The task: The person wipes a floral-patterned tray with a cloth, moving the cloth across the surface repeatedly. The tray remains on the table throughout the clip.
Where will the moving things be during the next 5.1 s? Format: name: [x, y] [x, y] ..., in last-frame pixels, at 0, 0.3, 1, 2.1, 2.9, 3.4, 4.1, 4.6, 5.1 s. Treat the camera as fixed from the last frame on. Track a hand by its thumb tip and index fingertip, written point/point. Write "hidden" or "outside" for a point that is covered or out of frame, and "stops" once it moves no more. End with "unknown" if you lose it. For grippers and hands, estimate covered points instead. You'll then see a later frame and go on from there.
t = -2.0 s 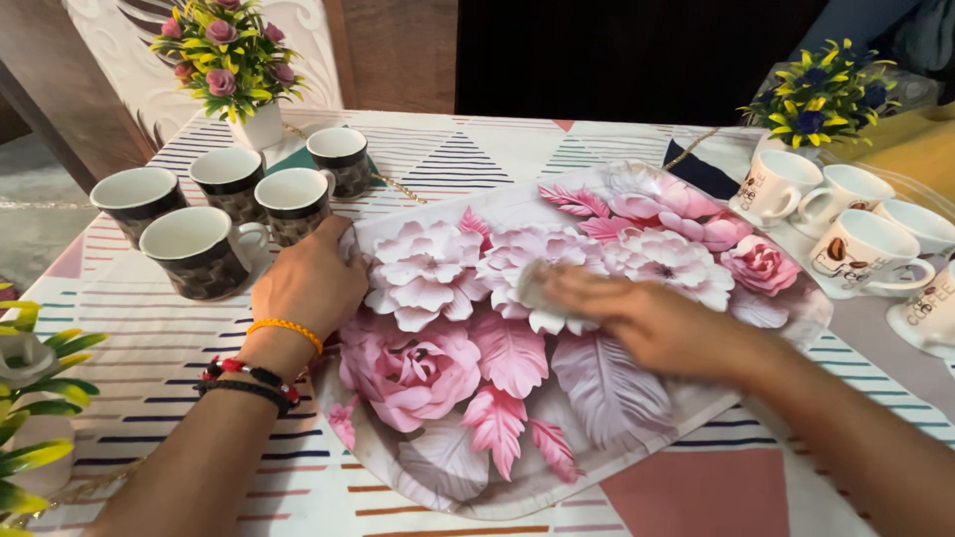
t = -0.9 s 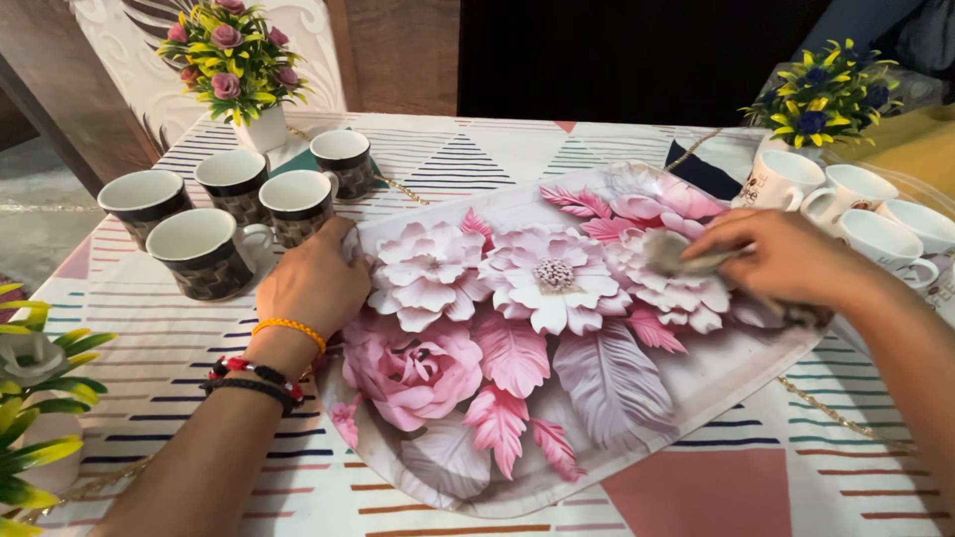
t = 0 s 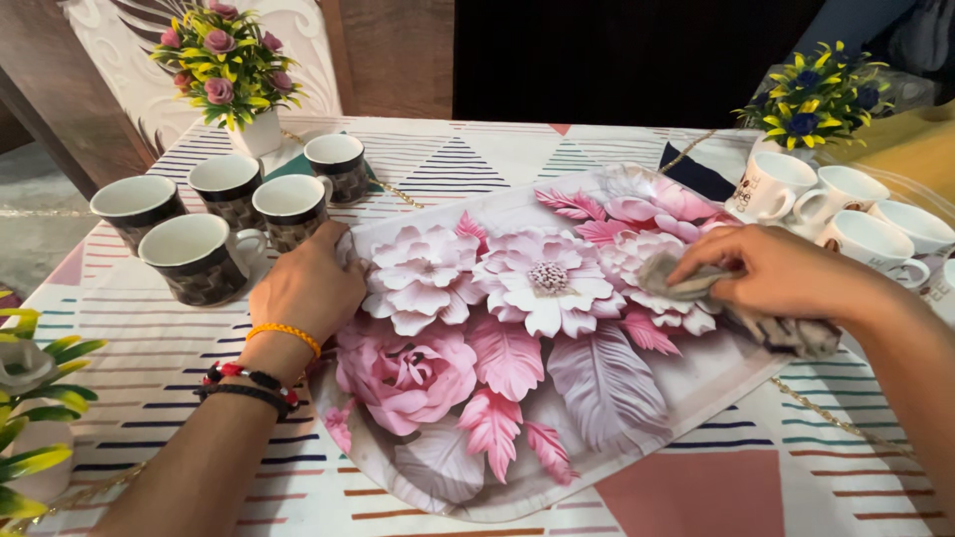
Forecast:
grey patterned wiping cloth: [701, 285] [703, 316] [694, 295] [687, 291] [682, 297] [681, 278] [745, 345] [786, 315] [707, 417]
right hand: [721, 296]/[673, 289] [729, 316]/[677, 320] [707, 321]/[650, 300] [729, 337]/[657, 303] [730, 338]/[661, 315] [715, 327]/[657, 287] [777, 357]/[723, 354] [833, 321]/[783, 318] [769, 412]/[698, 415]

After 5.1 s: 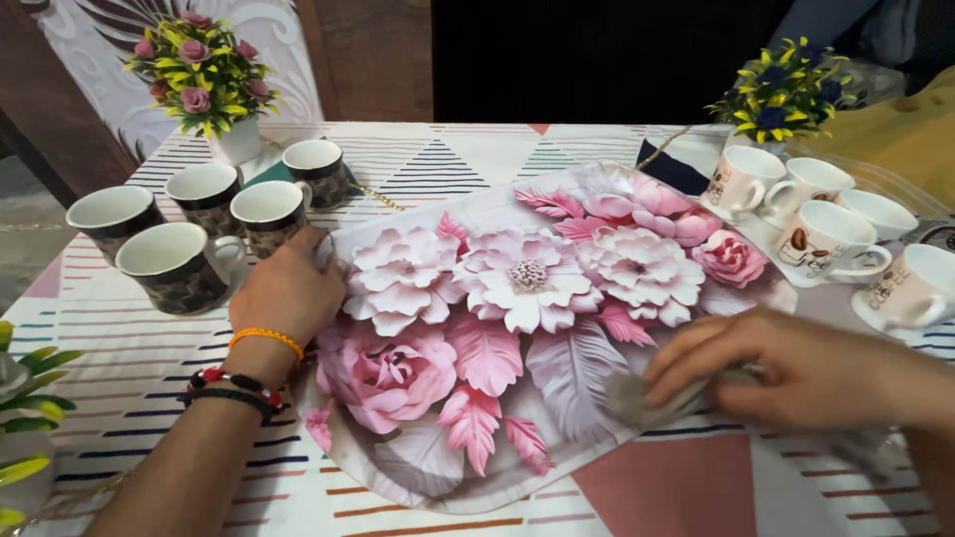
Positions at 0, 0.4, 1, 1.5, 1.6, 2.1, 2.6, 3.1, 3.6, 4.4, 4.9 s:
grey patterned wiping cloth: [679, 403] [713, 358] [713, 361] [462, 468] [398, 456] [485, 463] [494, 460] [461, 318] [390, 309] [502, 188] [605, 168]
right hand: [736, 395]/[670, 401] [759, 371]/[702, 364] [758, 371]/[693, 363] [547, 488]/[466, 471] [488, 496]/[410, 470] [522, 437]/[451, 468] [535, 433]/[468, 474] [534, 347]/[472, 315] [447, 387]/[405, 326] [495, 250]/[492, 194] [589, 218]/[596, 178]

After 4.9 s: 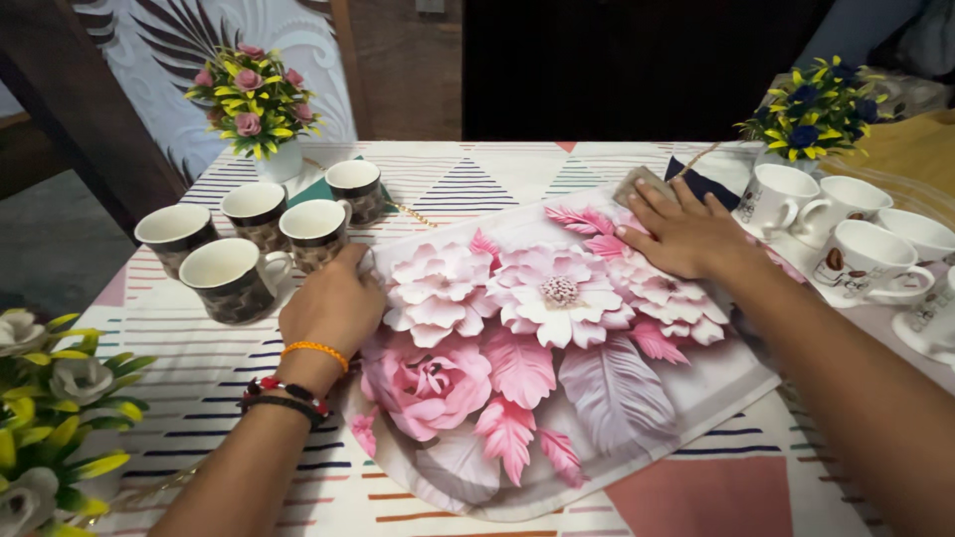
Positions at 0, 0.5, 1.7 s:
grey patterned wiping cloth: [639, 186] [688, 211] [805, 398]
right hand: [622, 237]/[629, 196] [698, 262]/[679, 220] [802, 398]/[750, 358]

